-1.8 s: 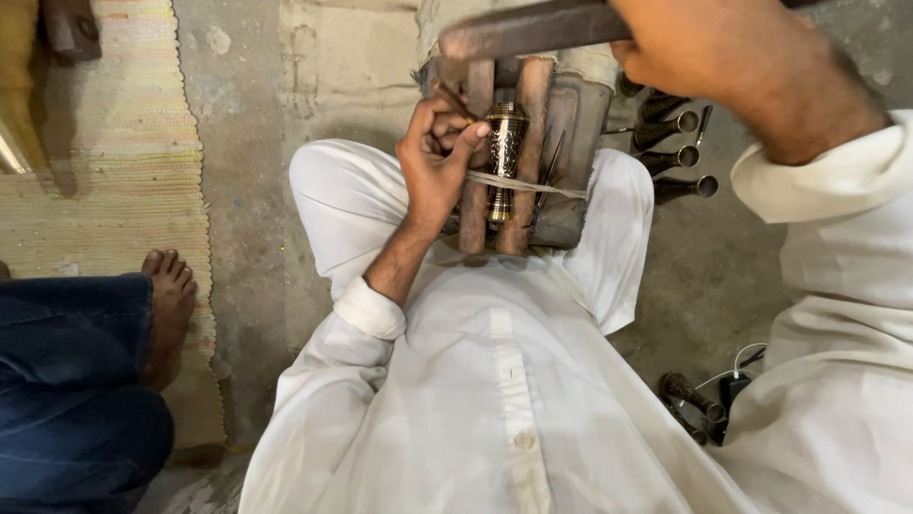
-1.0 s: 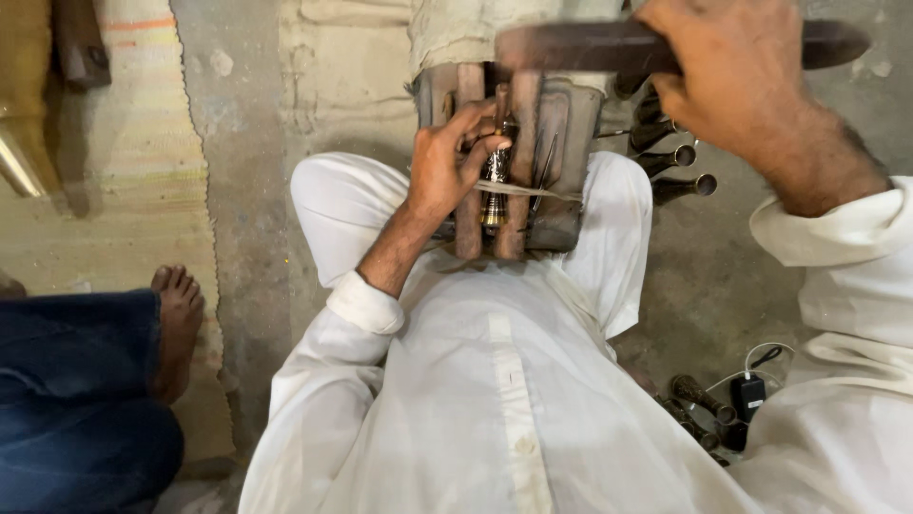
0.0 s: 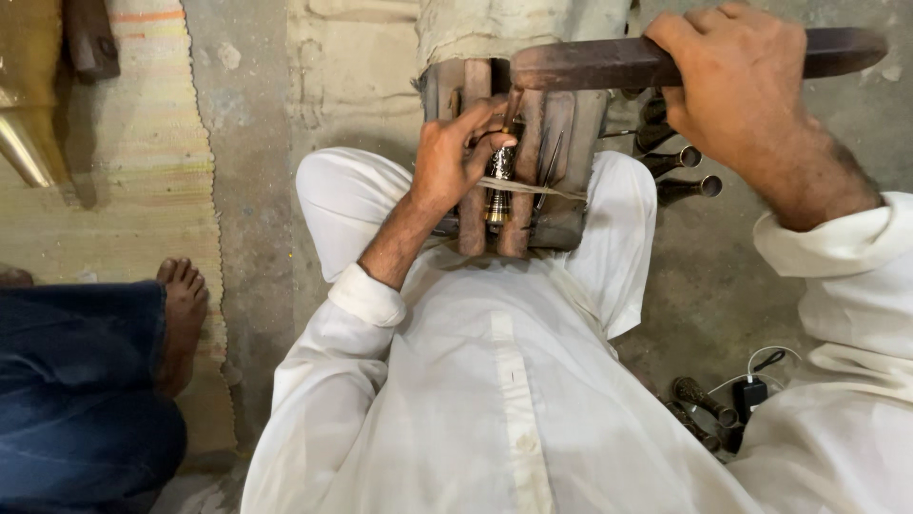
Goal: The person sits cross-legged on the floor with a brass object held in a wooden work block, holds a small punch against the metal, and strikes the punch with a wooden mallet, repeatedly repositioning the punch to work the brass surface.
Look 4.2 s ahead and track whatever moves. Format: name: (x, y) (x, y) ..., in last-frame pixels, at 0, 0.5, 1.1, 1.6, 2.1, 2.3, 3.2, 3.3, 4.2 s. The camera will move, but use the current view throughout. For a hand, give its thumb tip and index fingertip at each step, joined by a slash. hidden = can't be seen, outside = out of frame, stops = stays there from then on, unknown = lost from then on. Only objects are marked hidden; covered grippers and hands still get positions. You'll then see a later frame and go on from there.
dark wooden mallet stick: (699, 59) (699, 60) (675, 26) (692, 62) (682, 83) (676, 98) (682, 98) (685, 84) (675, 114)
small metal punch: (511, 111) (514, 109) (505, 102) (489, 93) (532, 110) (535, 111) (537, 111) (537, 112) (531, 108)
left hand: (510, 138)/(506, 98) (504, 136)/(513, 97) (510, 134)/(497, 97) (498, 115)/(489, 91) (526, 137)/(523, 99) (529, 136)/(527, 101) (529, 137)/(528, 104) (531, 137)/(535, 100) (526, 132)/(526, 102)
right hand: (669, 78)/(668, 47) (680, 78)/(679, 50) (664, 60)/(654, 19) (665, 82)/(662, 50) (653, 112)/(670, 82) (670, 110)/(677, 91) (661, 109)/(680, 83) (656, 103)/(682, 85) (668, 130)/(679, 104)

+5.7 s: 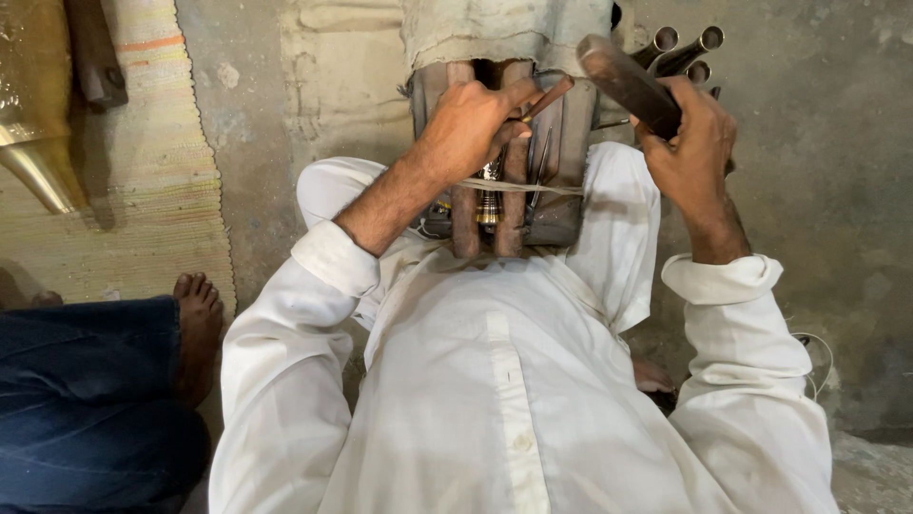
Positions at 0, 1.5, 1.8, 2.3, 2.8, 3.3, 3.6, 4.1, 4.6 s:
dark wooden mallet stick: (653, 103) (662, 119) (678, 89) (646, 122) (506, 103) (600, 102) (624, 146) (652, 128) (656, 121)
small metal punch: (544, 101) (546, 102) (544, 101) (514, 67) (399, 102) (496, 98) (541, 106) stops
left hand: (529, 130)/(536, 85) (531, 130)/(540, 89) (530, 130)/(538, 89) (513, 100)/(507, 65) (419, 130)/(408, 106) (506, 120)/(508, 89) (527, 136)/(541, 94) (526, 132)/(532, 97) (529, 135)/(534, 104)
right hand: (638, 115)/(653, 93) (652, 133)/(665, 109) (659, 114)/(678, 85) (627, 141)/(640, 114) (479, 138)/(512, 113) (581, 125)/(573, 100) (601, 179)/(607, 144) (636, 139)/(653, 107) (644, 138)/(661, 114)

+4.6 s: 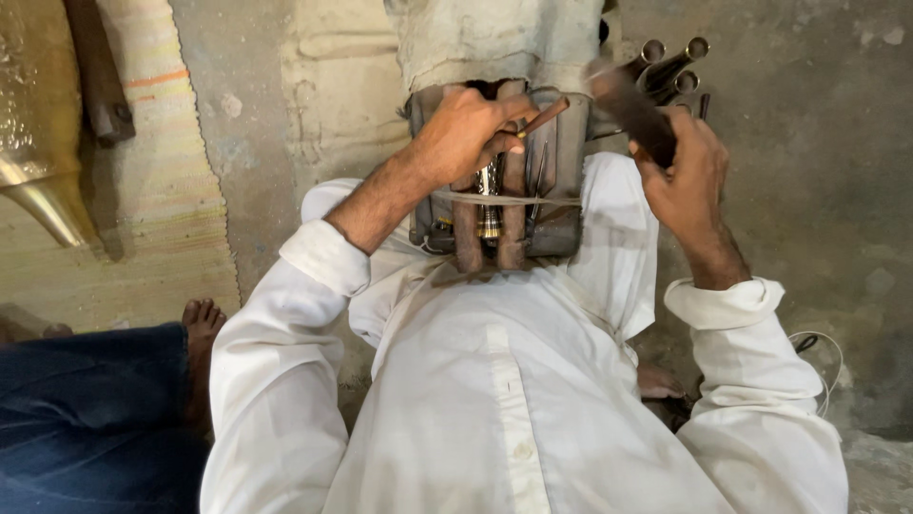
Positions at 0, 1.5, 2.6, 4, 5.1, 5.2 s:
dark wooden mallet stick: (649, 128) (654, 152) (656, 117) (653, 124) (560, 122) (505, 124)
small metal punch: (541, 119) (541, 131) (534, 113) (538, 114) (451, 94) (421, 109)
left hand: (524, 148)/(528, 118) (523, 151)/(536, 121) (522, 145)/(526, 105) (521, 145)/(529, 107) (464, 124)/(455, 99) (440, 138)/(429, 113)
right hand: (639, 145)/(653, 121) (653, 169)/(654, 134) (622, 136)/(646, 111) (647, 137)/(649, 116) (527, 150)/(540, 134) (482, 150)/(499, 136)

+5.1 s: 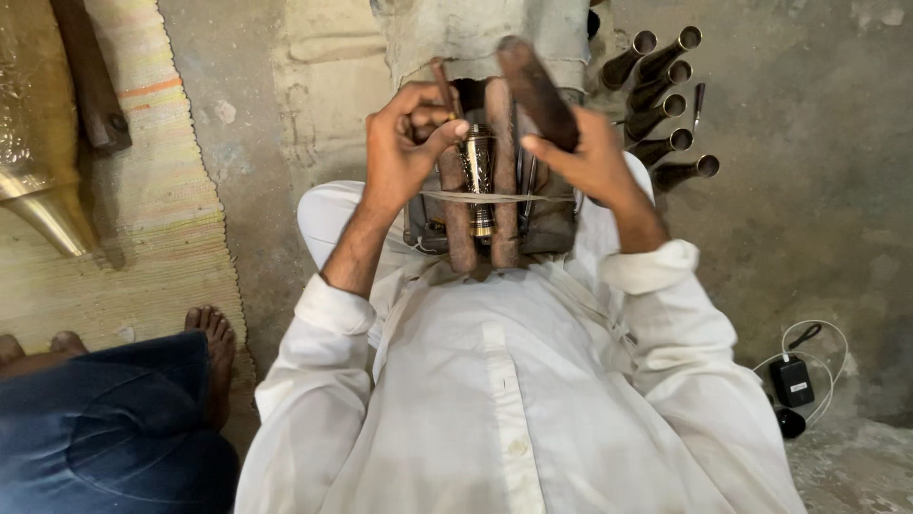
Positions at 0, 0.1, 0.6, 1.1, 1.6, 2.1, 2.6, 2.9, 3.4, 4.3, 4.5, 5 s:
dark wooden mallet stick: (556, 117) (501, 121) (531, 103) (611, 110) (638, 99) (644, 95) (654, 81) (683, 61) (616, 102) (634, 85) (635, 86) (633, 72)
small metal punch: (447, 93) (417, 108) (451, 103) (509, 103) (512, 104) (517, 104) (520, 106) (516, 103) (493, 105) (501, 109) stops
left hand: (461, 122)/(451, 97) (437, 137)/(425, 112) (463, 132)/(454, 106) (502, 133)/(504, 97) (507, 133)/(506, 99) (507, 133)/(510, 99) (510, 137)/(510, 103) (506, 134)/(507, 90) (499, 133)/(489, 101) (496, 135)/(487, 104) (497, 134)/(490, 100) (498, 132)/(492, 93)
right hand: (525, 146)/(537, 130) (479, 147)/(496, 133) (503, 143)/(514, 123) (588, 131)/(602, 109) (630, 111)/(627, 82) (634, 103)/(639, 83) (637, 103)/(649, 76) (646, 90)/(672, 65) (592, 130)/(608, 94) (623, 91)/(625, 72) (628, 95)/(625, 76) (621, 91)/(640, 51)

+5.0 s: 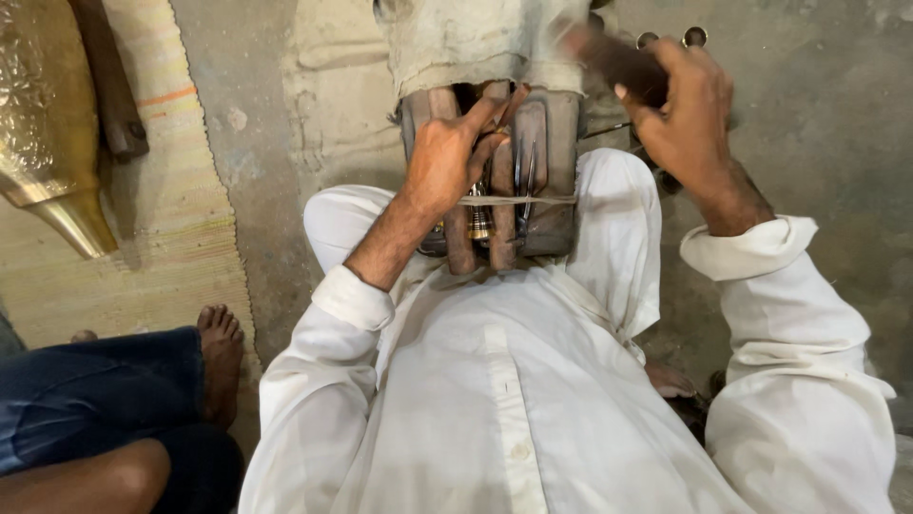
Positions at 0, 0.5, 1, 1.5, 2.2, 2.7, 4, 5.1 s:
dark wooden mallet stick: (642, 76) (667, 64) (641, 111) (510, 117) (595, 119) (643, 117) (655, 125) (659, 87)
small metal punch: (511, 110) (516, 109) (461, 96) (436, 130) (524, 113) (533, 120) (531, 118) (521, 116)
left hand: (506, 137)/(501, 99) (509, 136)/(505, 100) (476, 117)/(462, 99) (459, 153)/(441, 130) (522, 144)/(525, 105) (524, 146)/(527, 106) (519, 140)/(528, 102) (516, 147)/(513, 111)
right hand: (630, 95)/(649, 55) (636, 91)/(652, 57) (621, 125)/(629, 100) (482, 150)/(502, 132) (572, 153)/(571, 130) (627, 122)/(644, 101) (640, 141)/(653, 114) (650, 97)/(661, 69)

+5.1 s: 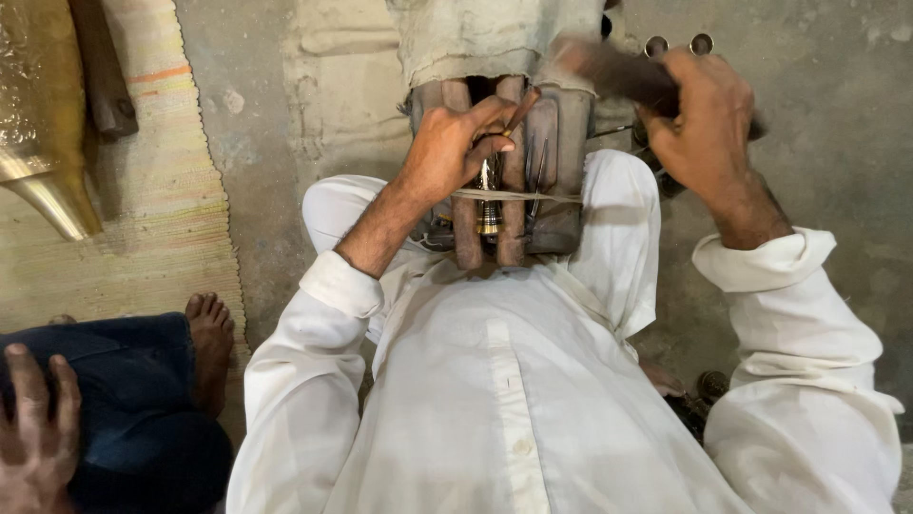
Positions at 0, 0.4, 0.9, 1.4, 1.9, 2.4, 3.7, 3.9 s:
dark wooden mallet stick: (658, 90) (662, 98) (663, 91) (666, 85) (689, 74) (659, 115) (657, 98) (659, 98)
small metal punch: (519, 113) (523, 115) (522, 113) (525, 115) (525, 119) (499, 103) (519, 115) (520, 114)
right hand: (648, 100)/(660, 72) (650, 105)/(657, 77) (650, 99)/(663, 75) (651, 102)/(676, 69) (659, 105)/(684, 75) (641, 133)/(655, 106) (642, 107)/(645, 85) (639, 105)/(646, 79)

